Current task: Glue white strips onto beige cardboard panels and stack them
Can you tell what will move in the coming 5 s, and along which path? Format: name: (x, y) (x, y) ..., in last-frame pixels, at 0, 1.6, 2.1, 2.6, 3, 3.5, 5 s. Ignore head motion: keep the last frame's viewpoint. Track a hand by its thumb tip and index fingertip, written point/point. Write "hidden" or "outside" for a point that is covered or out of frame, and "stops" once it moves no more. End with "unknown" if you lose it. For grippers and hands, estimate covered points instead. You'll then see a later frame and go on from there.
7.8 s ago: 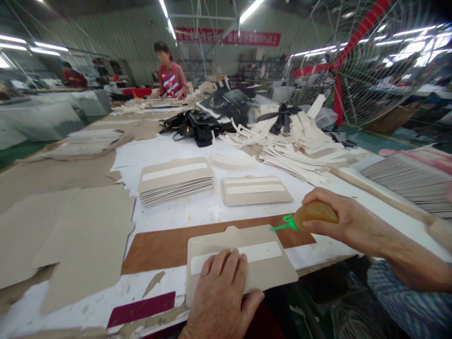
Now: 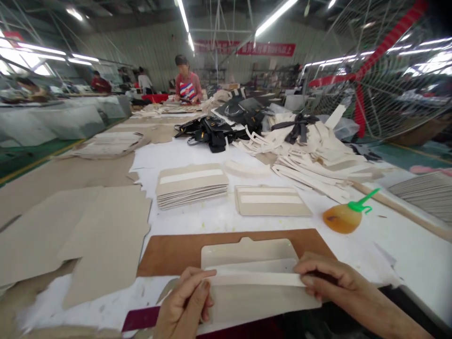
white strip: (256, 280) (249, 250) (249, 251) (245, 249) (243, 249) (245, 246) (247, 247)
left hand: (209, 277)/(216, 275) (199, 278)/(211, 263) (199, 279)/(211, 258) (197, 276)/(208, 254) (197, 275)/(206, 254) (205, 276)/(208, 255) unknown

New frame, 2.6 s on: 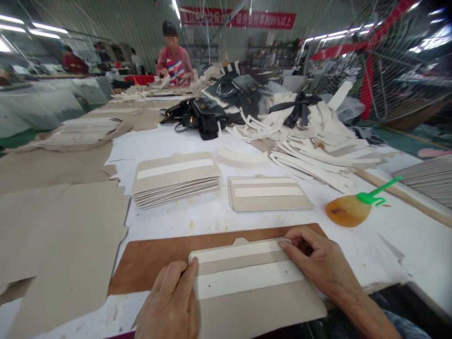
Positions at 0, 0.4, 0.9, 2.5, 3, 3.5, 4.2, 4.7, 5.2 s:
glue bottle with green nozzle: (349, 210) (349, 210) (349, 210) (349, 210) (349, 210) (349, 210) (349, 210) (347, 204) (377, 211)
beige cardboard panel: (253, 287) (251, 286) (251, 291) (254, 286) (265, 192) stops
white strip: (239, 251) (236, 251) (239, 251) (241, 253) (264, 180) (263, 181) (259, 179) stops
right hand: (281, 240)/(285, 246) (281, 239)/(286, 251) (315, 231)/(304, 238) (299, 260)/(291, 237) (296, 184)/(292, 175) (301, 206)/(291, 203) (348, 225)/(356, 217) (322, 208)/(331, 199) (349, 220)/(365, 211)

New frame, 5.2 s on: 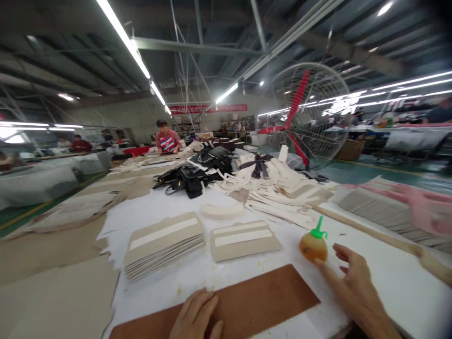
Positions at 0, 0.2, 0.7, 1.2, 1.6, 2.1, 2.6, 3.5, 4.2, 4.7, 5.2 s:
white strip: hidden hidden hidden hidden (244, 243) (243, 295) (230, 218) (223, 214) stops
left hand: (218, 320)/(219, 298) (217, 326)/(224, 302) (216, 320)/(225, 310) (216, 319)/(227, 319) (209, 303)/(211, 283) (211, 298)/(214, 293) (188, 281)/(194, 282) (191, 286)/(204, 289) (136, 262)/(137, 262) (140, 270)/(144, 256) unknown
right hand: (319, 255)/(332, 243) (297, 272)/(292, 259) (272, 223)/(274, 220) unknown

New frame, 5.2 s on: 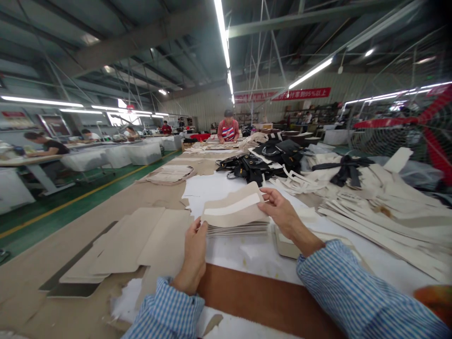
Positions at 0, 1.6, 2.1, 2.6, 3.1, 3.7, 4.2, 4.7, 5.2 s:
glue bottle with green nozzle: (436, 300) (436, 300) outside (433, 299) (310, 289) (291, 282) stops
beige cardboard panel: (233, 207) (314, 333) (307, 333) (302, 333) outside outside stops
right hand: (258, 204)/(259, 192) outside (428, 301)/outside outside/(412, 287) (311, 299)/(312, 276) (286, 288)/(288, 268) (297, 294)/(285, 273) (286, 286)/(283, 278) (285, 282)/(279, 271)

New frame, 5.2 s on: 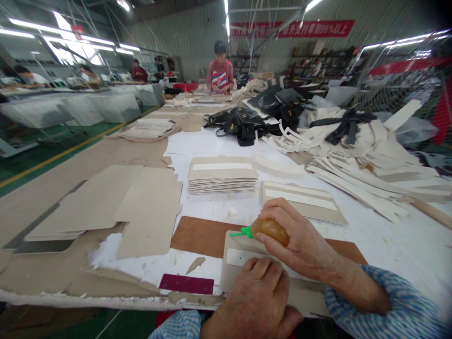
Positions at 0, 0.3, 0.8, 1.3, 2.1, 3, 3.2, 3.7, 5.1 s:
glue bottle with green nozzle: (269, 233) (268, 232) (271, 228) (277, 227) (275, 226) (322, 233) (337, 236) (378, 250) outside
left hand: (306, 317)/(291, 276) (307, 319)/(291, 277) (304, 317)/(286, 283) (302, 315)/(287, 282) (301, 315)/(287, 282) (299, 313)/(288, 277) (298, 311)/(288, 277) (296, 309)/(287, 276) unknown
right hand: (263, 231)/(260, 222) (262, 229)/(260, 225) (265, 226)/(264, 226) (273, 225)/(271, 225) (270, 225)/(267, 222) (312, 229)/(312, 228) (327, 233)/(328, 232) (362, 243)/(365, 242) outside

